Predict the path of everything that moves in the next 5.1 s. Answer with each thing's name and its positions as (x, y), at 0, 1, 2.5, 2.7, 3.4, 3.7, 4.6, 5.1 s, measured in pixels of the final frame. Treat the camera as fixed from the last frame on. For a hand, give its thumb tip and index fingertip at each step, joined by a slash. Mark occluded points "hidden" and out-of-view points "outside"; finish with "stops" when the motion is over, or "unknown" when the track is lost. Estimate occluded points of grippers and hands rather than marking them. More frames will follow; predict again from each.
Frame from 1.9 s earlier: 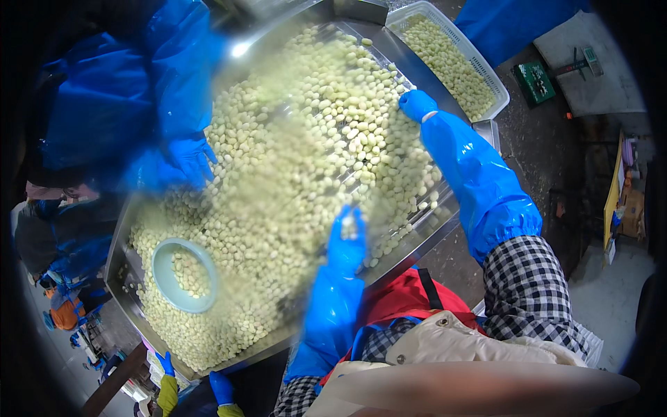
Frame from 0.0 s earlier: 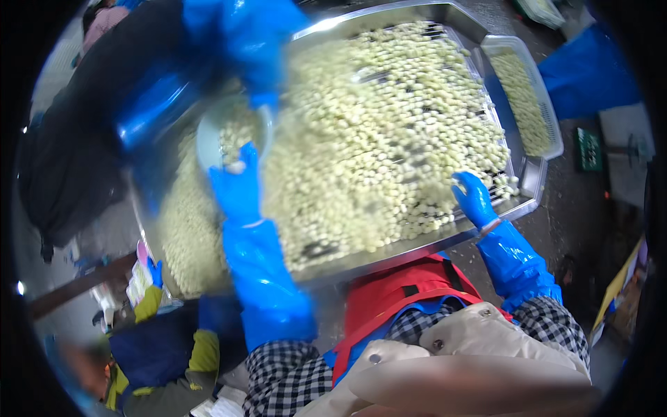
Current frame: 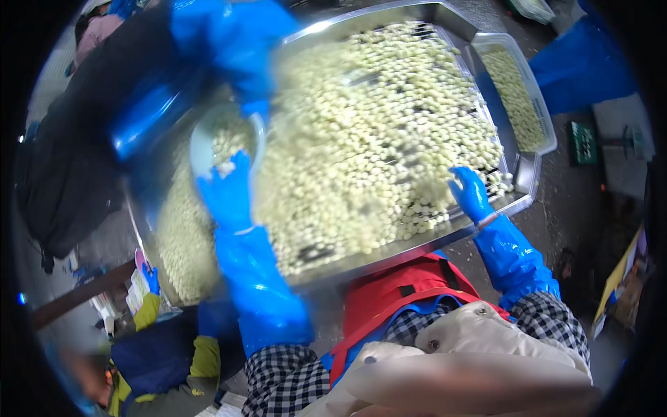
left hand: (225, 177)/(228, 160) (362, 194)/(363, 195) (388, 190)/(382, 179) (385, 191)/(378, 180) (400, 156)/(386, 139) (417, 218)/(413, 192) (391, 243)/(378, 220) (393, 241)/(377, 220)
right hand: (452, 182)/(453, 171) (483, 169)/(487, 164) (451, 123)/(450, 102) (465, 160)/(459, 139) (405, 156)/(395, 128) (455, 202)/(432, 187) (469, 135)/(460, 121) (403, 140)/(394, 134)

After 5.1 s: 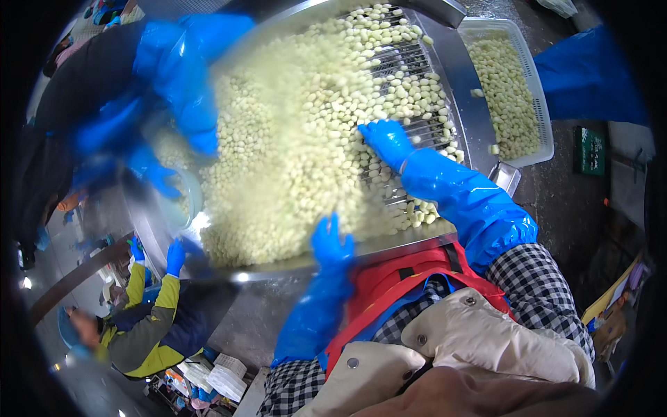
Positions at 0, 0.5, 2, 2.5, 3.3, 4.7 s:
left hand: (350, 234)/(335, 214) (352, 234)/(336, 215) (356, 234)/(346, 216) (349, 232)/(342, 214) (315, 221)/(325, 213) (348, 205)/(358, 196)
right hand: (372, 136)/(363, 129) (388, 140)/(374, 127) (360, 232)/(340, 227) (357, 169)/(357, 162) (322, 182)/(324, 182) (360, 197)/(367, 188)

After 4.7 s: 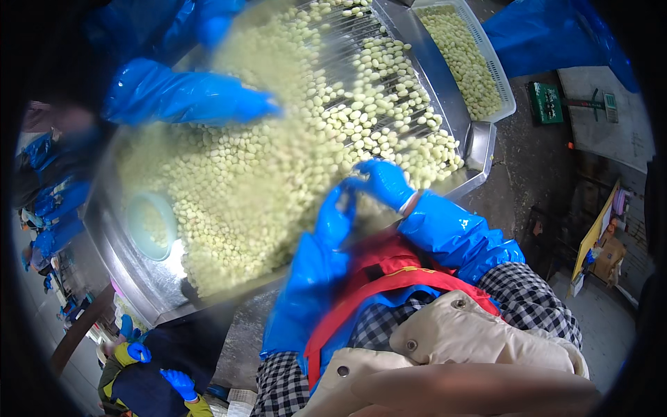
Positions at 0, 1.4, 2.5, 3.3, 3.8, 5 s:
handful of peeled garlic cloves: (342, 202) (354, 206) (334, 209) (317, 213) (191, 248) hidden
left hand: (341, 190)/(346, 180) (360, 200)/(362, 185) (325, 195)/(336, 184) (304, 201)/(314, 188) (177, 242)/(175, 226) (349, 213)/(348, 203)
right hand: (352, 178)/(356, 168) (395, 153)/(394, 149) (339, 164)/(332, 145) (312, 161)/(315, 157) (324, 194)/(318, 184) (430, 155)/(434, 145)

